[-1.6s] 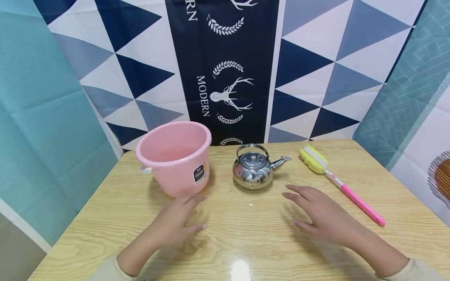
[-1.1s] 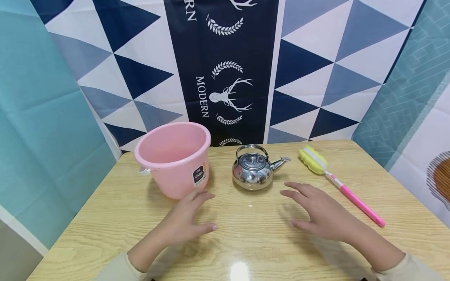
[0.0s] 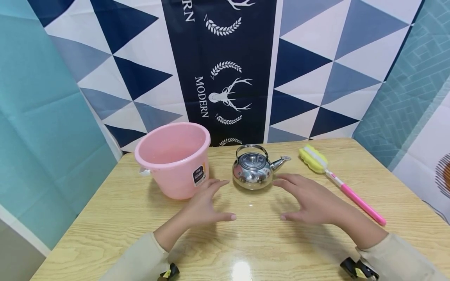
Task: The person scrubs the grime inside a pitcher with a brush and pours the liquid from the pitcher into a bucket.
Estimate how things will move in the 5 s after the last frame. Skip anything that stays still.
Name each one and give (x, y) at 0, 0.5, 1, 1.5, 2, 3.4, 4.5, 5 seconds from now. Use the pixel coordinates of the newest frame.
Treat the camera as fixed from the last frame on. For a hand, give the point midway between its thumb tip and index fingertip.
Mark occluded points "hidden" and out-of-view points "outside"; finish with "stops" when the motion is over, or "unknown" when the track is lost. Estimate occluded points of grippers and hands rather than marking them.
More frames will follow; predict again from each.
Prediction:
left hand: (239, 198) (245, 185) (248, 175) (248, 167) (253, 164) stops
right hand: (283, 199) (279, 193) (277, 185) (274, 174) (268, 167) (257, 161) (263, 158) (269, 161)

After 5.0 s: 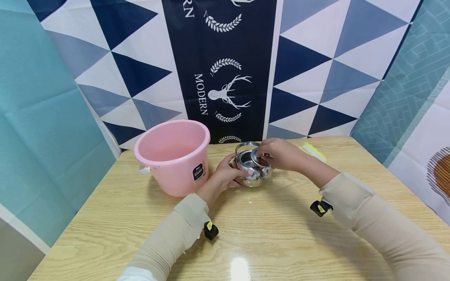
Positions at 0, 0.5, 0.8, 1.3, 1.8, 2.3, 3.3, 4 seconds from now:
round steel teapot lid: (259, 158) (265, 161) (269, 166) (277, 172) (285, 182) (291, 186) (295, 189) (296, 188)
right hand: (268, 158) (276, 162) (278, 167) (286, 176) (294, 183) (299, 188) (302, 189) (295, 185)

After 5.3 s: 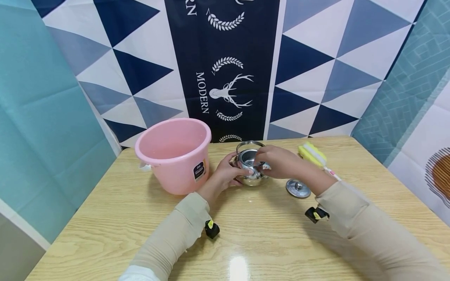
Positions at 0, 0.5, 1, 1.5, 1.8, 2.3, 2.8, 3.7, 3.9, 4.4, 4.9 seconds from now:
steel tea strainer basket: (250, 158) (247, 158) (247, 158) (247, 158) (246, 157) (247, 157) (248, 153) (254, 154) (258, 153) (270, 155) (285, 159)
right hand: (266, 169) (257, 166) (259, 170) (260, 169) (261, 167) (261, 166) (261, 162) (266, 161) (270, 160) (281, 164) (298, 169)

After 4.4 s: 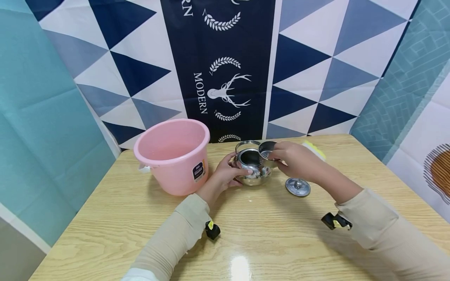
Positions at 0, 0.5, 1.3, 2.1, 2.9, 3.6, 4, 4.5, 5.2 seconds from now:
steel tea strainer basket: (268, 154) (283, 158) (299, 163) (312, 169) (313, 174) stops
right hand: (280, 162) (296, 168) (311, 171) (323, 175) (325, 181) (321, 179) (319, 176) (322, 170) (334, 170)

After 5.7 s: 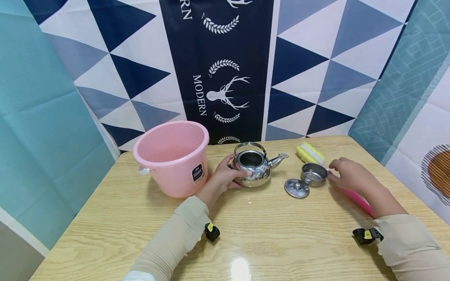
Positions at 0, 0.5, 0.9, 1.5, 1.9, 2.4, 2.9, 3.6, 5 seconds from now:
yellow sponge brush with pink handle: (333, 175) (335, 178) (335, 177) (335, 162) (335, 153) (328, 143) (320, 139) (297, 138) (260, 143)
right hand: (338, 173) (345, 185) (348, 185) (355, 171) (358, 163) (352, 152) (343, 147) (321, 142) (278, 136)

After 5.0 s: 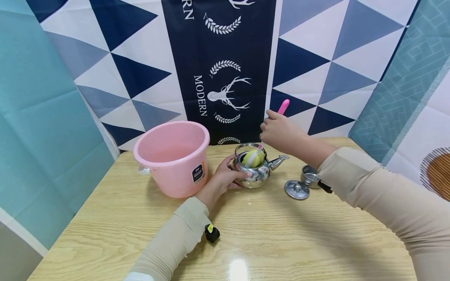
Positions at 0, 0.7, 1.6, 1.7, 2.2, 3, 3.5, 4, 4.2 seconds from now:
yellow sponge brush with pink handle: (262, 144) (262, 145) (263, 145) (262, 145) (255, 147) (262, 143) (252, 146) (250, 143) (252, 143)
right hand: (278, 137) (273, 141) (274, 144) (273, 144) (264, 144) (272, 142) (262, 144) (261, 141) (263, 140)

